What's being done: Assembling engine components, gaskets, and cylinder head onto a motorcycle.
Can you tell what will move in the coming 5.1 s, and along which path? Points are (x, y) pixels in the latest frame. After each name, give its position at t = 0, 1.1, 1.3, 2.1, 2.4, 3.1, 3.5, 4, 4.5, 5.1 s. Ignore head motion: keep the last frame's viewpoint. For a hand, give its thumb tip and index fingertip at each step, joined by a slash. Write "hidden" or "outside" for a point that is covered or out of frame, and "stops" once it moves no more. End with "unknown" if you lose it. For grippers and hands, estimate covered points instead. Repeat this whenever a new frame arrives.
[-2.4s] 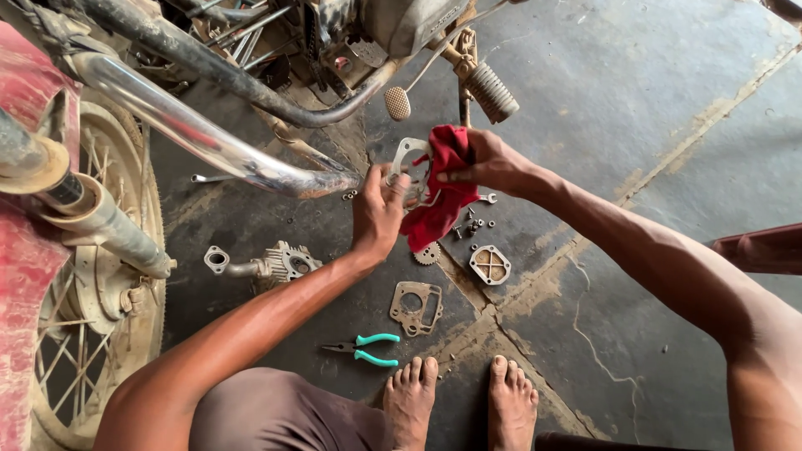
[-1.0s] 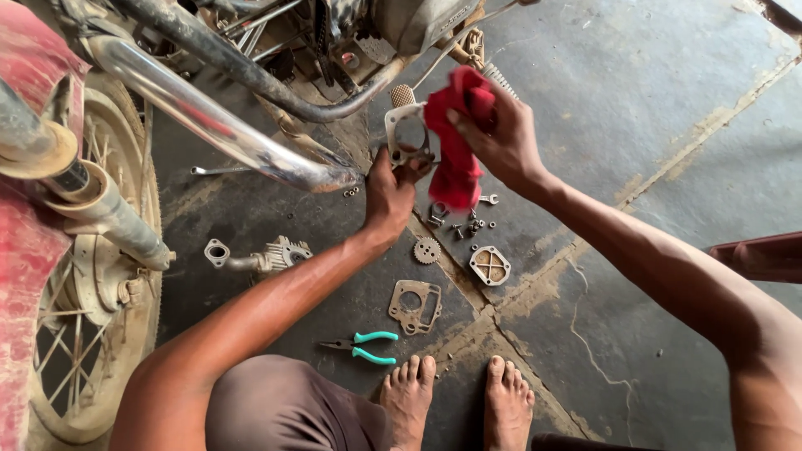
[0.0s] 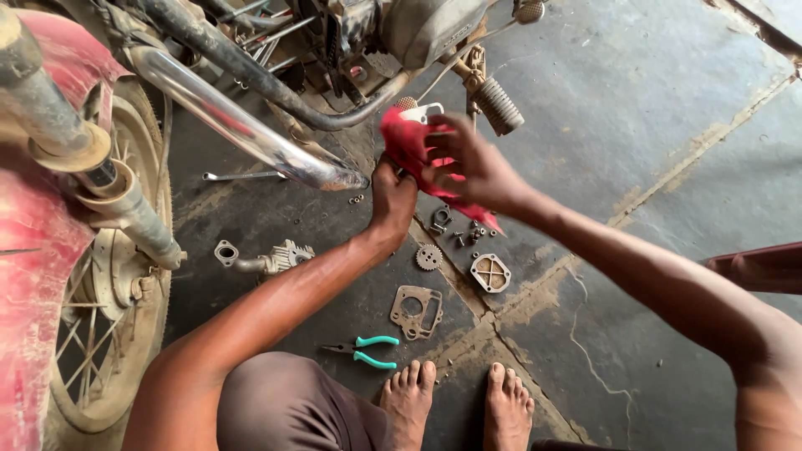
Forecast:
red cloth rag: (414, 148) (467, 176) (467, 187) (403, 142) (436, 165) (476, 170) (430, 204) (442, 223) (451, 197) (445, 165)
silver metal head gasket: (424, 118) (447, 154) (439, 171) (425, 182) (429, 184) (429, 164) (433, 153) (437, 140) (425, 179) hidden
left hand: (414, 167)/(420, 156) (421, 153)/(415, 164) (412, 149)/(427, 156) (420, 170)/(429, 162) (414, 157)/(431, 148) (407, 138)/(425, 116) (391, 130)/(430, 130) (416, 136)/(433, 131) (393, 123)/(445, 122) (383, 105)/(451, 101)
right hand: (429, 171)/(429, 115) (474, 152)/(465, 128) (461, 166)/(453, 150) (420, 159)/(414, 143) (445, 155)/(446, 139) (438, 131)/(434, 115) (419, 159)/(410, 134) (425, 190)/(410, 175) (429, 181)/(408, 166) (437, 114)/(433, 98)

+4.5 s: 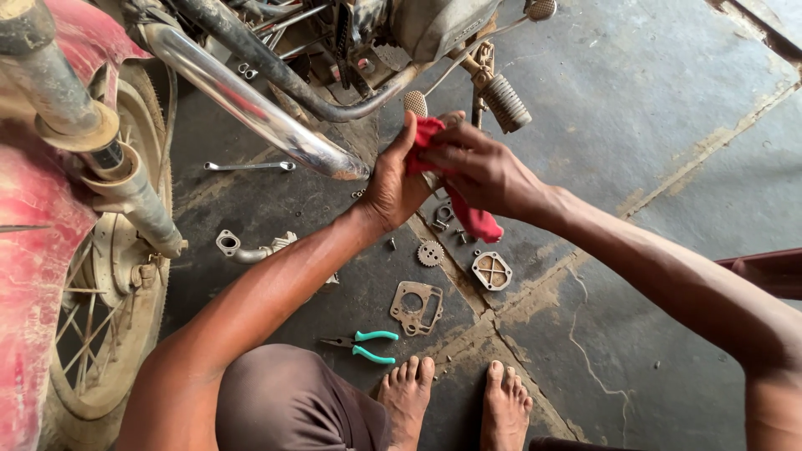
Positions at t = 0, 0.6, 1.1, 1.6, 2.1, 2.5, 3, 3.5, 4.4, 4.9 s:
red cloth rag: (459, 194) (455, 163) (442, 177) (451, 184) (431, 192) (436, 209) (429, 154) (442, 166) (455, 136) (439, 203)
silver metal head gasket: (434, 175) hidden hidden (427, 168) (428, 163) (428, 159) (421, 195) (420, 182) (432, 177) (414, 170)
left hand: (405, 117)/(456, 119) (396, 98)/(464, 99) (390, 100)/(448, 120) (409, 114)/(456, 118) (396, 112)/(455, 134) (400, 113)/(462, 138) (403, 129)/(448, 150) (400, 129)/(456, 147) (401, 120)/(449, 133) (378, 118)/(424, 123)
right hand: (437, 177)/(417, 161) (450, 110)/(446, 95) (426, 143)/(428, 120) (452, 137)/(453, 107) (433, 168)/(427, 141) (442, 207)/(426, 190) (447, 176)/(428, 154) (449, 195)/(438, 173) (463, 155)/(453, 133) (446, 199)/(434, 178)

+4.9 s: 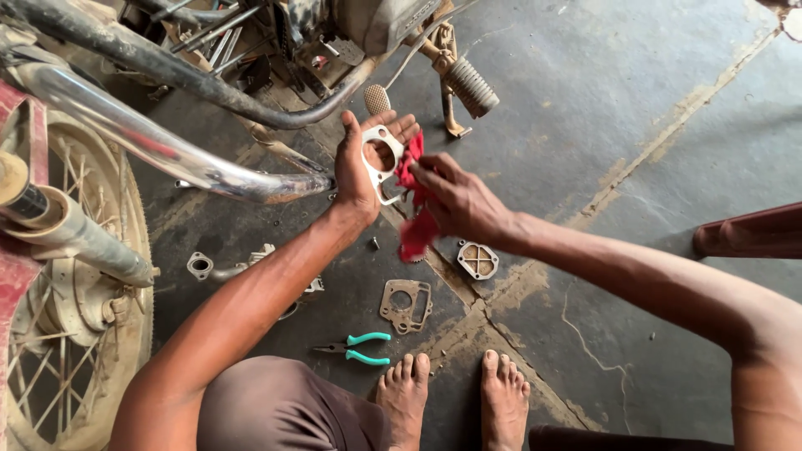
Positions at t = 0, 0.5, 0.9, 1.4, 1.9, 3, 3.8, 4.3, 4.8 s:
red cloth rag: (416, 194) (407, 235) (402, 173) (402, 278) (413, 156) (432, 206) (406, 277) (396, 214) (405, 200)
silver metal head gasket: (386, 163) (392, 159) (382, 147) (400, 165) (391, 169) (395, 164) (391, 161) (391, 155) (386, 151)
left hand: (339, 115)/(391, 111) (349, 108)/(397, 105) (347, 110)/(402, 112) (360, 99)/(418, 111) (364, 108)/(428, 122) (352, 103)/(409, 107) (342, 101)/(397, 105) (339, 100)/(398, 105) (334, 93)/(396, 97)
right hand: (423, 189)/(407, 170) (432, 190)/(413, 168) (405, 195)/(387, 170) (415, 262)/(393, 260) (420, 166)/(402, 142) (443, 206)/(432, 190) (415, 281)/(395, 274) (412, 222)/(398, 203) (415, 211)/(404, 190)

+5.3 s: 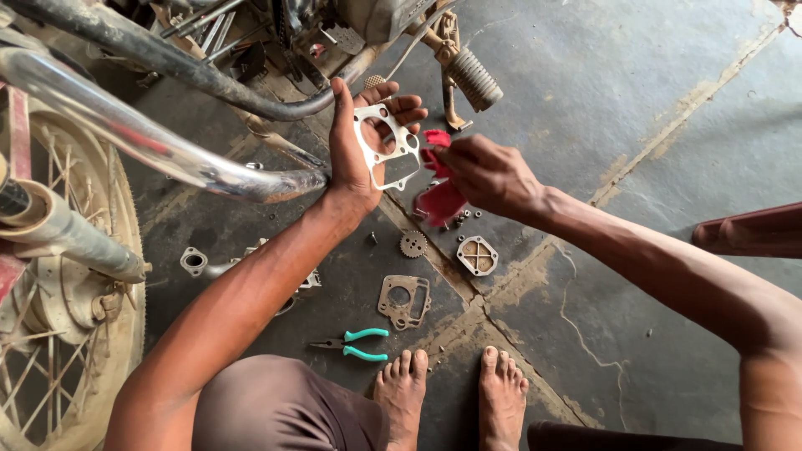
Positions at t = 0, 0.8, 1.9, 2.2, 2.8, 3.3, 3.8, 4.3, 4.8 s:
red cloth rag: (439, 188) (451, 173) (462, 205) (415, 128) (406, 135) (411, 130) (405, 147) (441, 173) (412, 116)
silver metal head gasket: (386, 147) (419, 142) (413, 138) (397, 140) (422, 104) (394, 136) (409, 110) (406, 141) (396, 138)
left hand: (329, 83)/(392, 90) (400, 113)/(431, 108) (375, 109)/(408, 97) (370, 105)/(423, 104) (363, 102)/(425, 93) (363, 103)/(421, 96) (346, 91)/(424, 107) (356, 103)/(419, 116) (356, 97)/(419, 112)
right hand: (440, 174)/(433, 160) (455, 127)/(444, 128) (463, 131)/(454, 121) (434, 146)/(430, 89) (416, 155)/(401, 103) (421, 143)/(419, 89) (404, 165)/(391, 114) (438, 116)/(433, 70) (424, 121)/(421, 78)

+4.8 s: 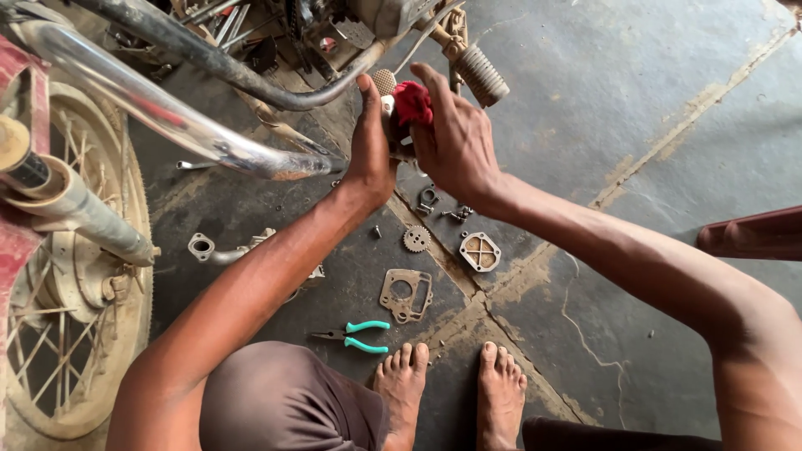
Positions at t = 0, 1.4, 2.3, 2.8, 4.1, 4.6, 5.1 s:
red cloth rag: (412, 105) (430, 136) (421, 207) (531, 342) stops
silver metal head gasket: (396, 128) (404, 136) (415, 126) (421, 174) hidden hidden hidden
left hand: (356, 86)/(419, 102) (378, 94)/(416, 114) (374, 84)/(402, 114) (425, 140)/(413, 158) (301, 122)/(257, 120) (221, 20)/(244, 29) (208, 10)/(229, 21)
right hand: (424, 111)/(421, 67) (435, 141)/(429, 93) (421, 224)/(405, 210) (487, 261)/(469, 250) (423, 223)/(420, 212) (458, 204)/(442, 178) (454, 219)/(436, 195)

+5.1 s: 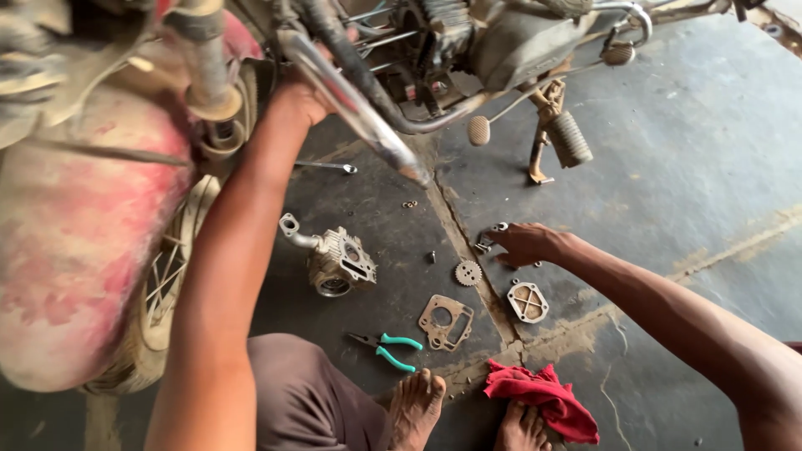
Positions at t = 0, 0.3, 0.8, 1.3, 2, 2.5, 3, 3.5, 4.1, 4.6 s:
left hand: (339, 34)/(350, 46) (339, 34)/(339, 49) (335, 43)/(336, 49) (356, 37)/(336, 20) (315, 50)/(325, 51) (365, 60)/(346, 43) (370, 72)/(313, 37) (378, 90)/(371, 100) (384, 109)/(393, 83) (382, 92)/(391, 77)
right hand: (496, 260)/(484, 234) (495, 256)/(485, 231) (504, 257)/(492, 232) (500, 263)/(488, 236) (498, 271)/(481, 245) (488, 272)/(477, 251) (492, 262)/(479, 243) (414, 144)/(408, 125) (411, 110)/(401, 81) (409, 90)/(404, 64)

